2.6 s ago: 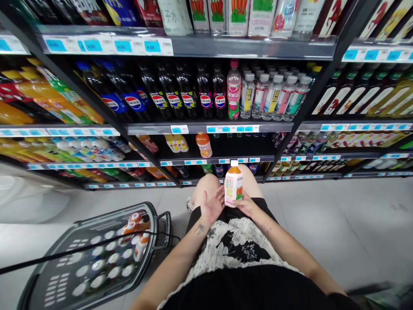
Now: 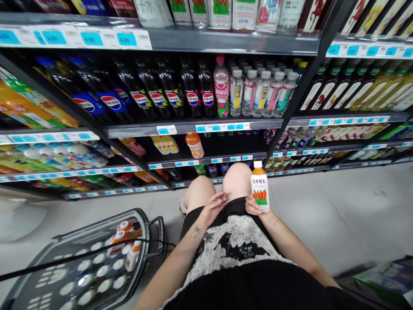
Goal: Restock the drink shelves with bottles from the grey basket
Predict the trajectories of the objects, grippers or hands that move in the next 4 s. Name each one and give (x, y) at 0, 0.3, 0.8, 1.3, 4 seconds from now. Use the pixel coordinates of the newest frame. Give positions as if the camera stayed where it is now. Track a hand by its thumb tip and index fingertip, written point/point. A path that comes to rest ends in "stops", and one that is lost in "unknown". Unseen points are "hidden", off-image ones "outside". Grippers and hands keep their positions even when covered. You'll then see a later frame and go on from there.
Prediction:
small carrot juice bottle with white cap: (259, 188) (258, 187) (254, 188) (230, 212) (210, 11)
left hand: (221, 201)/(223, 193) (221, 201)/(222, 193) (220, 202)/(223, 193) (233, 233)/(229, 204) unknown
right hand: (257, 192)/(249, 200) (249, 190)/(245, 200) (250, 190)/(243, 203) (230, 203)/(223, 218) outside

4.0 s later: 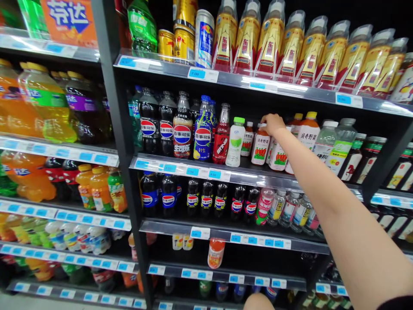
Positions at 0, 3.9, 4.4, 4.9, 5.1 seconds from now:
right hand: (260, 130)/(261, 123) (232, 309)/(229, 307) outside (239, 307)/(237, 306) (247, 298)/(242, 297)

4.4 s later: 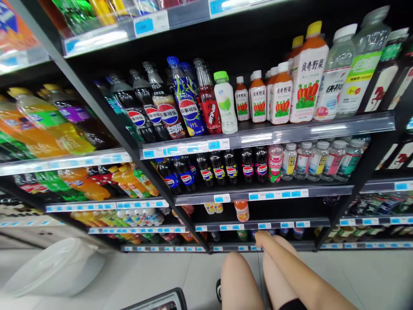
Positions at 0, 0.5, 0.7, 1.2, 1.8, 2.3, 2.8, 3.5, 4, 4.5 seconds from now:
small carrot juice bottle with white cap: hidden (193, 277) (242, 255) outside outside outside (313, 308) (295, 309) outside outside
right hand: (262, 246)/(257, 245) (266, 242)/(265, 241) (271, 235)/(267, 235) (318, 268)/(292, 276) outside outside/(284, 308) (324, 306)/outside (307, 305)/outside outside outside

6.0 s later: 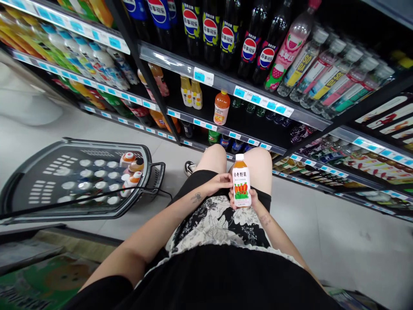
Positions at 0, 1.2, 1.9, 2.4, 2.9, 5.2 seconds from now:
small carrot juice bottle with white cap: (241, 183) (229, 178) (209, 170) (221, 175) (247, 142) hidden
left hand: (233, 186)/(233, 183) (231, 182)/(232, 177) (209, 165)/(214, 166) (220, 190)/(225, 173) (205, 162)/(214, 163) unknown
right hand: (250, 191)/(233, 193) (233, 182)/(224, 186) (225, 179)/(214, 183) (216, 175)/(225, 164) (238, 153)/(250, 134) (245, 175)/(266, 172)

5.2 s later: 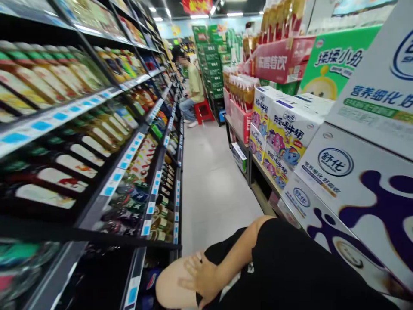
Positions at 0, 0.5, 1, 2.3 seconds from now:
right hand: outside/(178, 283) (185, 299)/(171, 305) outside/(185, 300) (212, 299)/(195, 284)

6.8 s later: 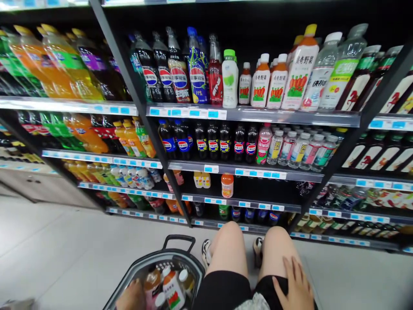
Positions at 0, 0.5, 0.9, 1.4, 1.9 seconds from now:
small carrot juice bottle with white cap: (152, 286) (152, 286) (194, 280) (255, 272) (267, 280)
right hand: (279, 278)/(285, 261) (279, 278)/(285, 261) (279, 277)/(285, 260) (291, 272)/(275, 261) unknown

